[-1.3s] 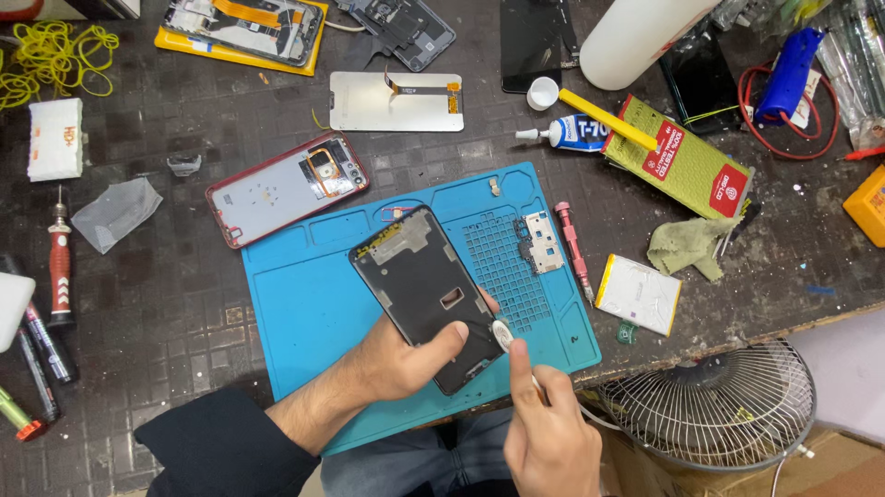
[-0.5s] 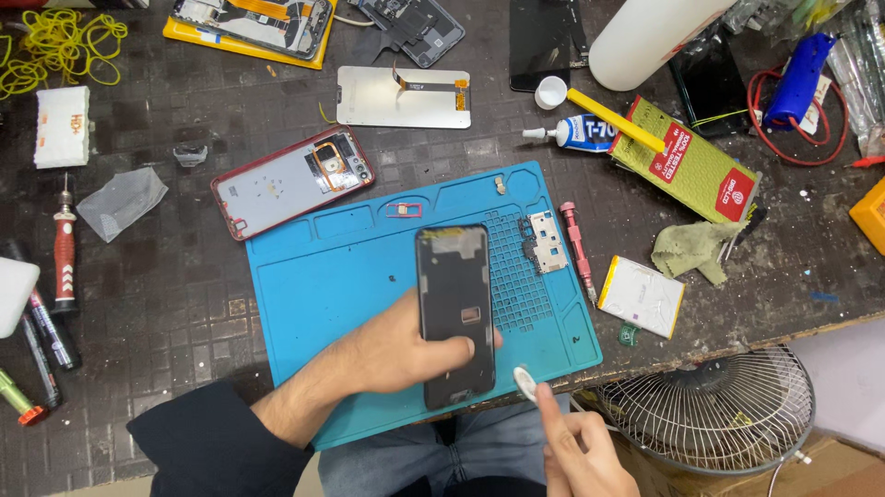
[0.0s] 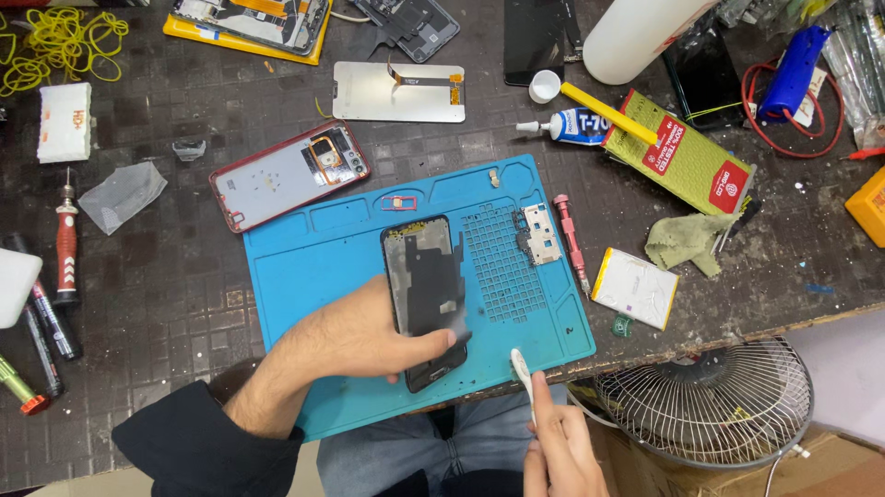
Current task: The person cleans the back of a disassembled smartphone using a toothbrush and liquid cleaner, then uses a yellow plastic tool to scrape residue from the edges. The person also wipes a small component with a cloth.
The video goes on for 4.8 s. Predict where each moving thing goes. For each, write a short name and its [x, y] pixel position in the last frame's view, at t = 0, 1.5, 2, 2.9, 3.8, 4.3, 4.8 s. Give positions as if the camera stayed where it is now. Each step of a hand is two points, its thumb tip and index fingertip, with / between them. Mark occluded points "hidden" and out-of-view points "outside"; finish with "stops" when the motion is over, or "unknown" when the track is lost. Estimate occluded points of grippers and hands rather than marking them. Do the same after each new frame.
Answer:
black smartphone chassis: [425, 301] [457, 306] [460, 323] [457, 338] [471, 372] [525, 309] [516, 356]
white and orange toothbrush: [539, 422] [511, 404] [533, 386] [613, 352] [578, 331] [599, 391] [568, 464]
left hand: [450, 338]/[446, 318] [465, 306]/[487, 299] [471, 319]/[491, 304] [467, 333]/[489, 323] [430, 261]/[502, 346] [435, 298]/[467, 294] [442, 312]/[468, 311]
right hand: [541, 444]/[540, 379] [498, 417]/[466, 391] [531, 377]/[486, 352] [595, 349]/[569, 316] [563, 328]/[541, 321] [573, 374]/[571, 349] [524, 424]/[543, 384]

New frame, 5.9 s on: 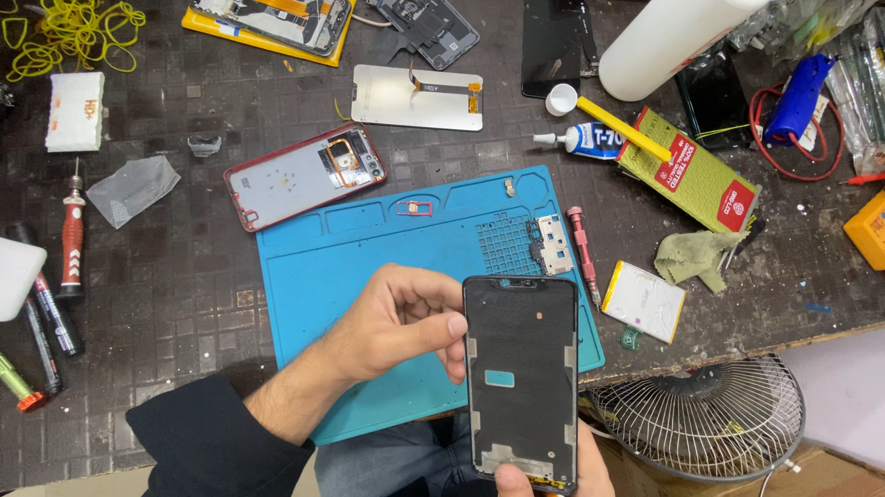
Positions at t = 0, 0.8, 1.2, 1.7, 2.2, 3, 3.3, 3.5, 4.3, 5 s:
black smartphone chassis: [521, 382] [493, 353] [492, 347] [446, 332] [433, 339] [427, 350] [427, 354] [430, 353] [425, 356] [423, 357]
white and orange toothbrush: hidden [537, 459] [531, 452] [517, 433] [552, 336] [559, 353] [577, 381] [558, 372] [569, 363] [555, 361]
left hand: [458, 322]/[481, 321] [472, 327]/[461, 306] [476, 346]/[473, 296] [456, 293]/[486, 274] [459, 296]/[476, 295] [465, 319]/[480, 317] [463, 322]/[477, 317] [467, 321]/[482, 314] [466, 317]/[486, 303] [462, 322]/[474, 317]
right hand: [505, 447]/[541, 391] [490, 426]/[504, 375] [489, 424]/[499, 373] [495, 427]/[506, 374] [550, 356]/[518, 311] [558, 373]/[521, 335] [565, 397]/[534, 355] [561, 392]/[522, 343] [573, 383]/[535, 334] [561, 379]/[519, 326]

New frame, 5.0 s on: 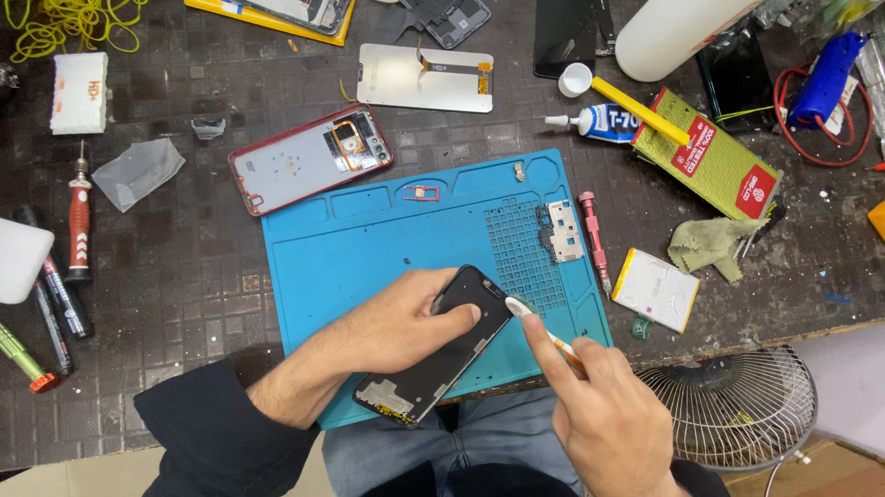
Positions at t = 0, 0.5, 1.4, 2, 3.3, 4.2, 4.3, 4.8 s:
black smartphone chassis: [433, 345] [436, 341] [434, 341] [435, 340] [445, 318] [435, 293] [435, 292] [427, 288]
white and orange toothbrush: [567, 352] [608, 388] [561, 359] [561, 366] outside [453, 469] [464, 464] [453, 460]
left hand: [473, 311]/[485, 306] [472, 305]/[486, 306] [475, 302]/[489, 299] [473, 303]/[487, 301] [467, 275]/[481, 274] [437, 240]/[464, 230] [434, 238]/[461, 228] [408, 231]/[467, 229]
right hand: [573, 370]/[531, 316] [595, 405]/[582, 342] [558, 385]/[535, 321] [557, 396]/[527, 337] [456, 492]/[426, 472] [458, 481]/[403, 446] [462, 473]/[410, 437] [447, 465]/[408, 423]

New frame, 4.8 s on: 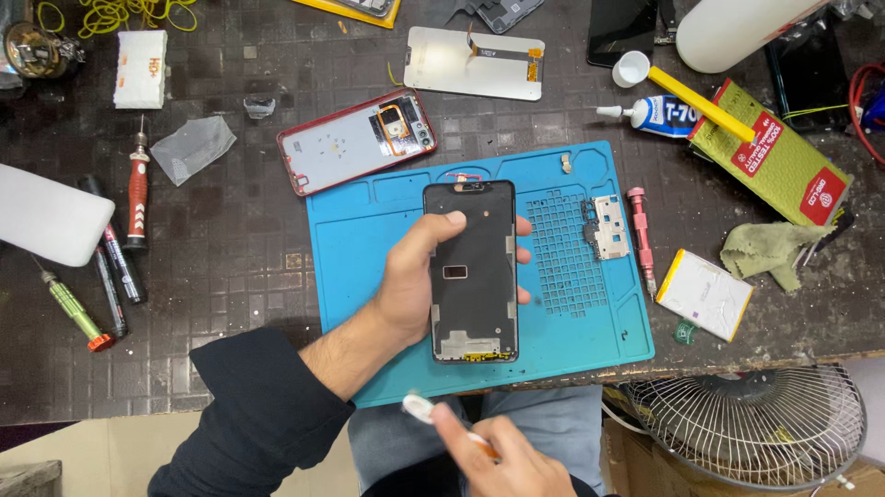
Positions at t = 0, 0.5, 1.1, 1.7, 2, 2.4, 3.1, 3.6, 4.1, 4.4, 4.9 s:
black smartphone chassis: [472, 272] [478, 265] [462, 256] [459, 265] [471, 287] [468, 287] [479, 327] [485, 343] [488, 352] [484, 345] [436, 313]
white and orange toothbrush: [483, 446] [476, 311] [530, 416] [491, 428] [549, 394] [521, 377] [612, 248] [588, 303] [595, 330] [590, 319] [719, 251]
left hand: [456, 212]/[515, 214] [416, 190]/[518, 196] [395, 194]/[501, 190] [396, 187]/[502, 191] [426, 186]/[528, 221] [442, 194]/[529, 227] [474, 217]/[554, 282] [488, 239]/[544, 307] [497, 253]/[542, 317] [498, 245]/[543, 317] [481, 242]/[497, 283]
right hand: [476, 450]/[440, 405] [471, 352]/[474, 270] [518, 431]/[512, 357] [496, 442]/[469, 384] [537, 411]/[526, 359] [521, 398]/[480, 344] [590, 256]/[600, 227] [557, 342]/[569, 277] [558, 367]/[571, 293] [567, 337]/[569, 285] [700, 241]/[708, 228]

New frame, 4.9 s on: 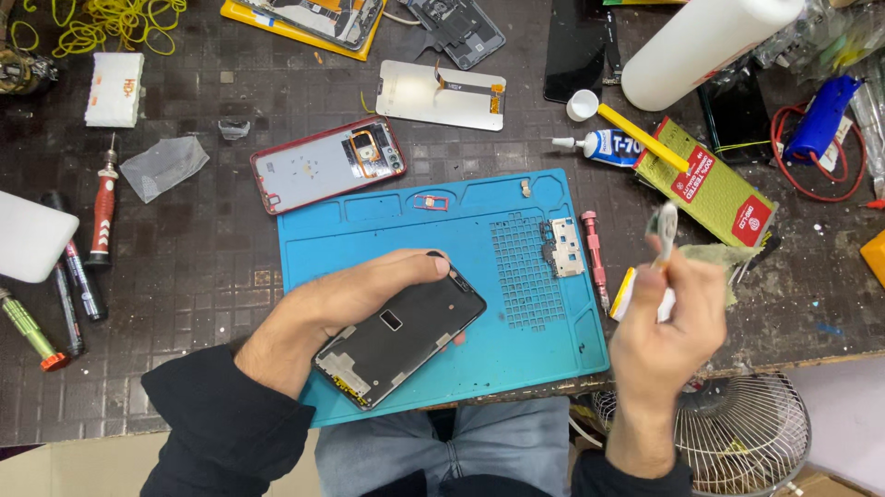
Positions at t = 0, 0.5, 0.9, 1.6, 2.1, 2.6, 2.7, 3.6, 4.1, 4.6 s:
white and orange toothbrush: [655, 271] [712, 241] [712, 244] stops
yellow plastic cutter tool: [643, 137] [643, 137] [643, 137] [561, 317] [547, 325] [547, 325] [549, 323] [550, 324] [560, 324] [549, 321]
left hand: [442, 264]/[459, 303] [448, 302]/[464, 291] [454, 312]/[469, 301] [468, 327]/[465, 300] [464, 343]/[462, 300] [465, 340]/[461, 301] [465, 340]/[461, 301] [461, 341]/[455, 303] [463, 315]/[449, 294] [466, 314]/[450, 291]
right hand: [640, 262]/[648, 250] [708, 226]/[734, 209] [659, 157]/[669, 142] [520, 335]/[525, 316] [510, 338]/[518, 319] [514, 336]/[522, 319] [516, 334]/[524, 317] [515, 335]/[523, 319] [541, 326]/[527, 314] [535, 325]/[533, 314]

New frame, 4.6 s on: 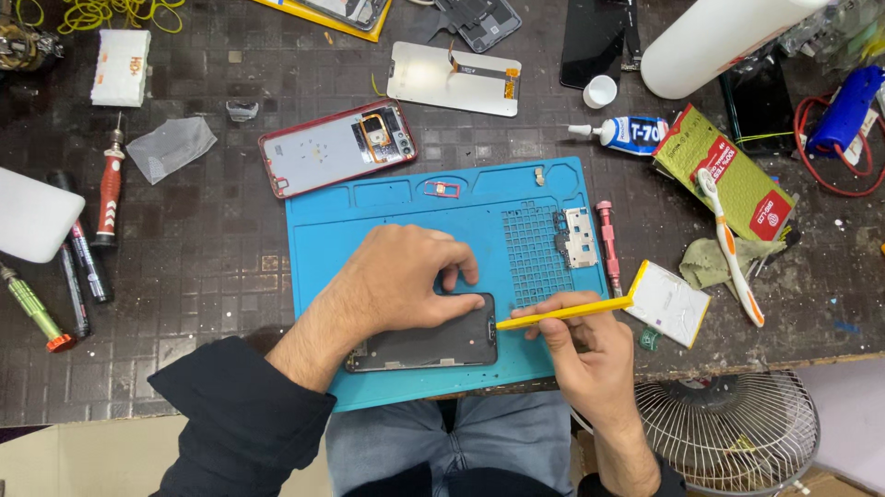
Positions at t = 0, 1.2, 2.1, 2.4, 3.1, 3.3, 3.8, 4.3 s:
black smartphone chassis: [420, 331] [420, 334] [421, 334] [421, 333] [425, 306] [435, 306] [443, 325] [441, 330]
yellow plastic cutter tool: [564, 313] [566, 319] [564, 325] [575, 319] [647, 316] [646, 309] [633, 309] [631, 308]
left hand: [476, 305]/[460, 283] [476, 306]/[463, 284] [477, 306]/[462, 284] [480, 321]/[466, 287] [410, 293]/[493, 229] [390, 269]/[498, 247] [403, 281]/[514, 270] [403, 280]/[511, 283]
right hand: [545, 318]/[543, 307] [544, 320]/[544, 310] [543, 325]/[544, 314] [554, 324]/[555, 311] [638, 314]/[633, 300] [627, 308]/[623, 296] [613, 307]/[612, 297] [612, 308]/[611, 296]

